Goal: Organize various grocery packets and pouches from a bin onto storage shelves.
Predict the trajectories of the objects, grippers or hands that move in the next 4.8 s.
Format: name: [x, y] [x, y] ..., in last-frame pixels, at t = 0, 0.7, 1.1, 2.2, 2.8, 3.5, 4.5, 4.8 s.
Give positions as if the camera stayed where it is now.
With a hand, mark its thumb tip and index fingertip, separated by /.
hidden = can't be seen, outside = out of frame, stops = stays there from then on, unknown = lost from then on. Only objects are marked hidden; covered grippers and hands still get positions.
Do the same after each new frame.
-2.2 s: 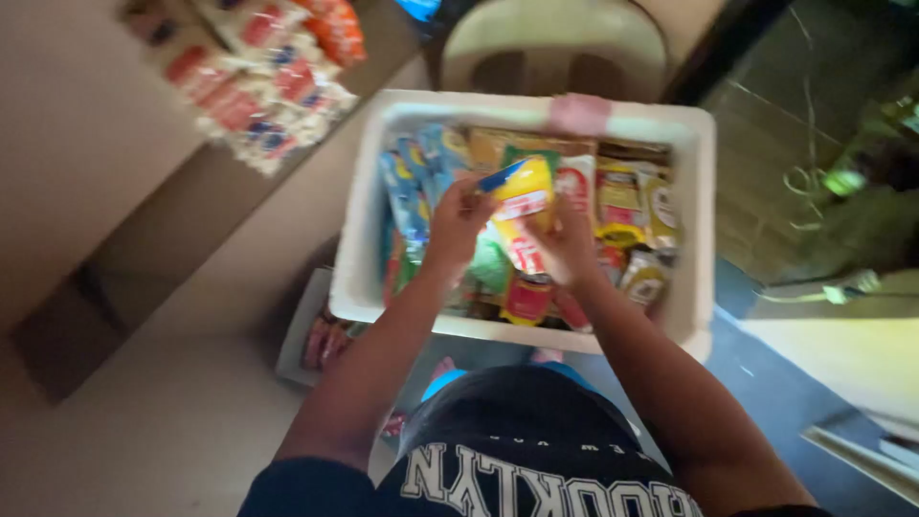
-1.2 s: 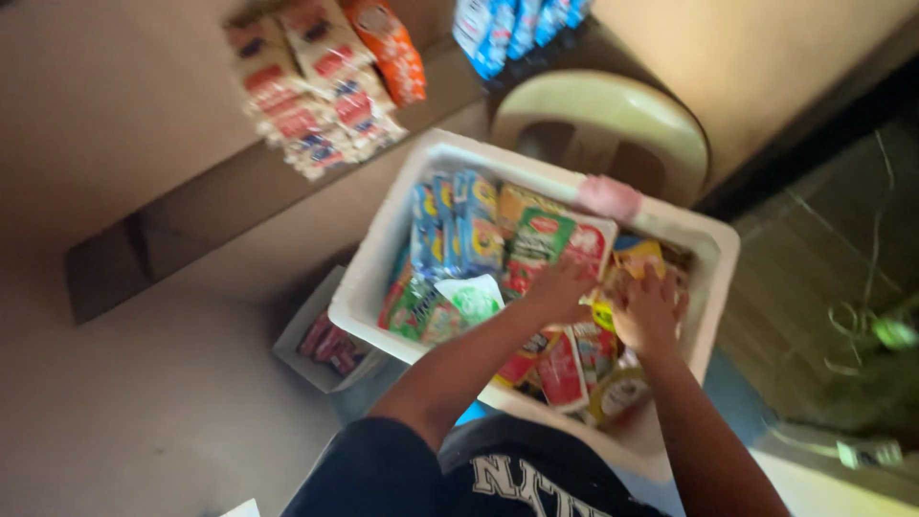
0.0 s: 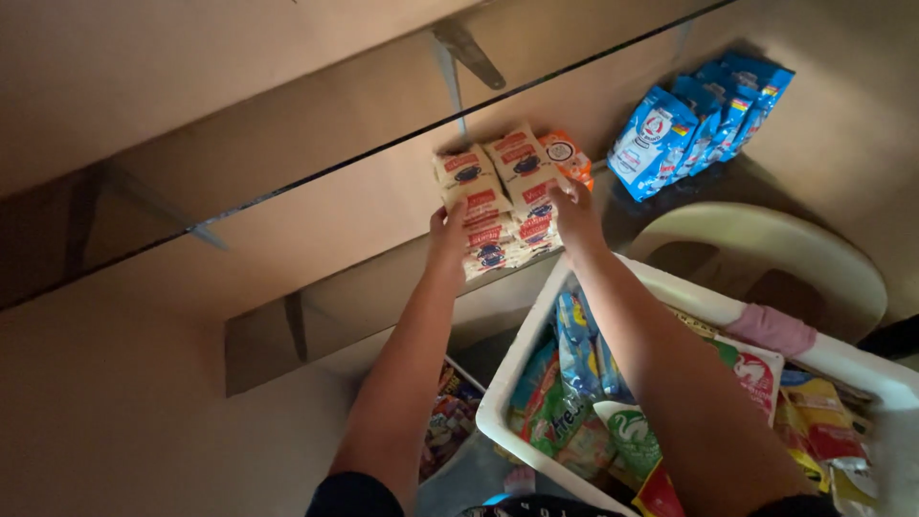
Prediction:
beige sugar packet: [472, 187] [481, 192] [483, 194] [536, 254] [650, 332] [650, 378] [650, 382] [649, 387]
beige sugar packet: [526, 169] [537, 176] [535, 180] [618, 259] [737, 367] [718, 407] [709, 415] [721, 423]
left hand: [464, 196]/[458, 202] [475, 190]/[461, 202] [475, 195]/[485, 194] [528, 278]/[525, 241] [639, 350]/[633, 330] [644, 389]/[633, 381] [657, 399]/[632, 374] [648, 402]/[637, 385]
right hand: [553, 183]/[556, 178] [539, 180]/[552, 162] [540, 188]/[558, 167] [628, 286]/[645, 273] [751, 398]/[762, 378] [733, 427]/[735, 406] [718, 432]/[716, 416] [733, 445]/[724, 424]

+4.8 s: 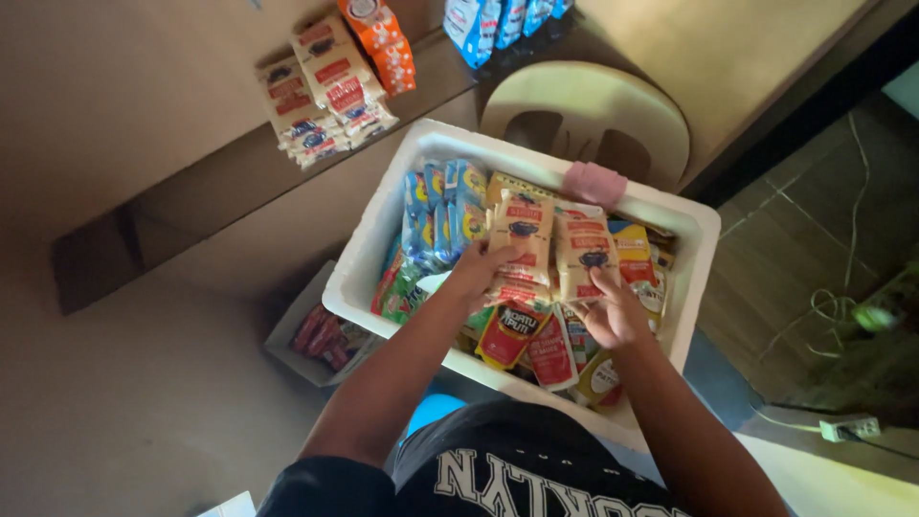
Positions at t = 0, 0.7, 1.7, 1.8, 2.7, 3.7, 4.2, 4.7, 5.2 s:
beige sugar packet: [521, 237] [528, 247] [171, 270] hidden outside hidden outside hidden hidden
beige sugar packet: [586, 256] [577, 252] [450, 179] [292, 134] outside outside outside outside outside
left hand: [519, 248]/[514, 240] [532, 277]/[495, 220] [293, 228]/[259, 188] [81, 181]/outside outside outside outside outside outside
right hand: [593, 270]/[590, 257] [580, 279]/[589, 263] [479, 182]/[467, 167] [346, 103]/[322, 62] outside outside outside outside outside

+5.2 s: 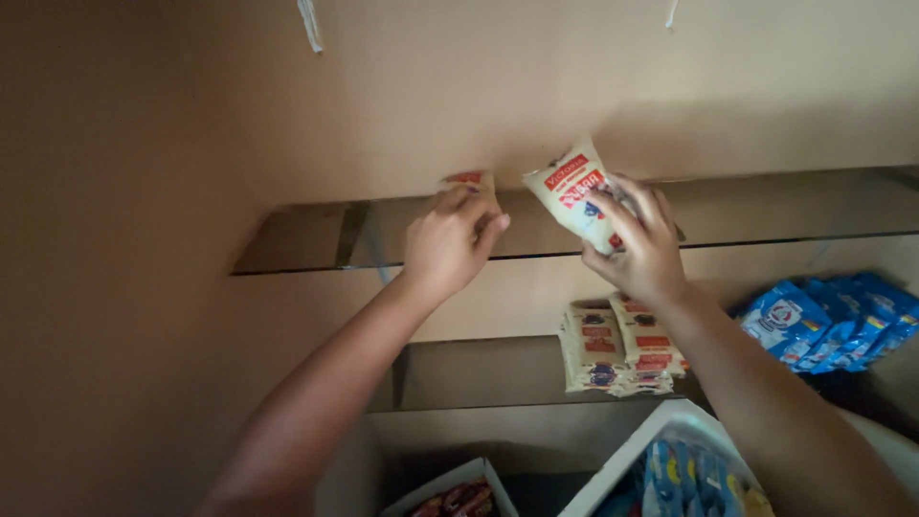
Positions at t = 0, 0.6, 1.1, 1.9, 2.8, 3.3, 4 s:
beige sugar packet: [468, 192] [503, 230] [503, 230] [503, 230] [336, 229] [282, 229] [269, 238]
beige sugar packet: [580, 197] [578, 187] [540, 172] [552, 192] [431, 211] [336, 218] [296, 184]
left hand: [504, 223]/[487, 220] [538, 152]/[538, 151] [484, 114]/[493, 116] [535, 125]/[538, 134] [370, 229]/[362, 203] [302, 241]/[304, 199] [284, 180]/[271, 158]
right hand: [590, 239]/[593, 192] [602, 222]/[657, 151] [592, 190]/[576, 192] [552, 221]/[569, 150] [437, 203]/[441, 181] [353, 213]/[359, 190] [327, 183]/[321, 158]

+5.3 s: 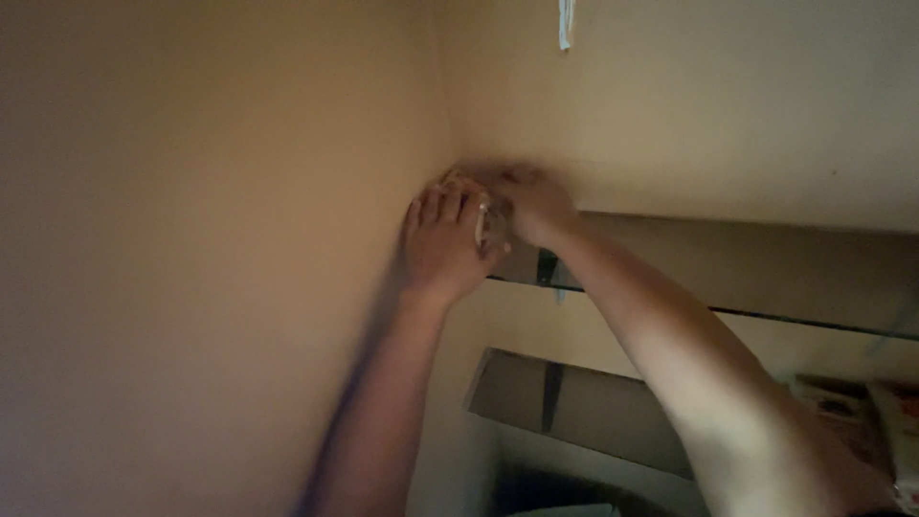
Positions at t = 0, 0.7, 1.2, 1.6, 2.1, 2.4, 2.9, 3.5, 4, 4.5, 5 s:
beige sugar packet: [477, 204] [430, 206] stops
bunch of beige sugar packets: hidden hidden outside outside outside outside outside outside [746, 372] [485, 137] [425, 124]
left hand: [501, 243]/[477, 188] [818, 382]/[836, 319] outside outside outside outside outside outside [732, 350]/[660, 235] [421, 221]/[411, 171] [438, 235]/[400, 162]
right hand: [502, 202]/[491, 182] [850, 384]/[852, 348] outside outside outside outside outside outside [800, 312]/[718, 289] [511, 84]/[502, 81] [445, 77]/[437, 83]

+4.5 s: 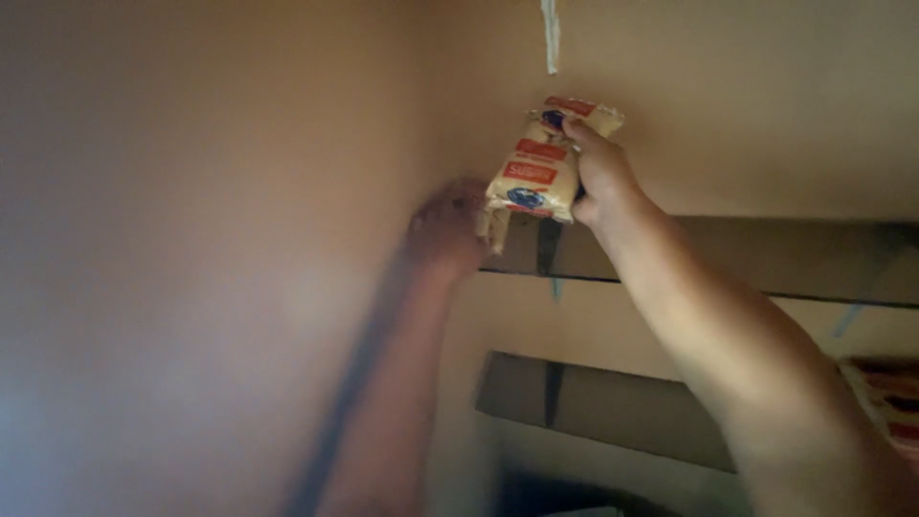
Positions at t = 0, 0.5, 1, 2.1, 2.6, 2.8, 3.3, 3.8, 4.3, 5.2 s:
bunch of beige sugar packets: [547, 161] [482, 150] [455, 159] [461, 160] [467, 160] [465, 162] [530, 173] [543, 202] [532, 213] [547, 200]
left hand: [492, 233]/[481, 191] [502, 245]/[465, 184] [489, 236]/[474, 205] [494, 206]/[463, 168] [480, 199]/[462, 157] [464, 196]/[464, 159] [524, 229]/[509, 150] [502, 202]/[478, 168] [499, 198]/[490, 175] [507, 192]/[500, 174]
right hand: [568, 117]/[556, 114] [500, 111]/[490, 115] [468, 127]/[462, 136] [486, 137]/[490, 146] [495, 171]/[488, 179] [492, 156]/[488, 162] [540, 144]/[535, 147] [557, 177]/[556, 166] [528, 171]/[550, 167] [556, 157]/[566, 155]

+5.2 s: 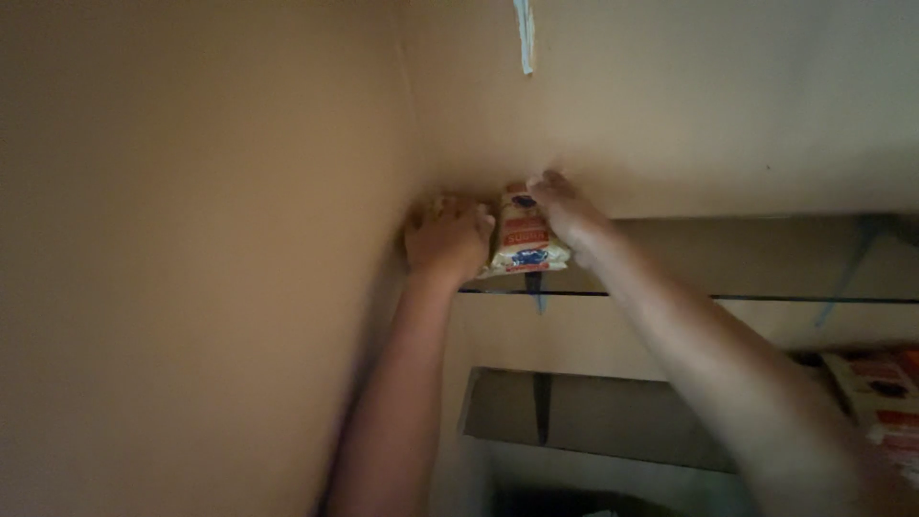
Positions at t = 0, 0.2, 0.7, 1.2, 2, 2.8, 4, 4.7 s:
bunch of beige sugar packets: [528, 230] [516, 239] [514, 235] [461, 245] stops
beige sugar packet: hidden hidden hidden hidden outside outside [825, 507] [476, 216]
beige sugar packet: hidden hidden hidden hidden [735, 408] [756, 434] [823, 512] [392, 222]
left hand: [484, 221]/[474, 199] [488, 222]/[482, 206] [508, 216]/[496, 193] [776, 382]/[802, 340] outside [799, 461]/[767, 436] [804, 515]/[772, 433] [379, 197]/[376, 169]
right hand: [535, 180]/[544, 177] [513, 195]/[516, 194] [520, 193]/[537, 184] [792, 371]/[775, 328] outside outside [867, 514]/[824, 479] [487, 191]/[483, 180]

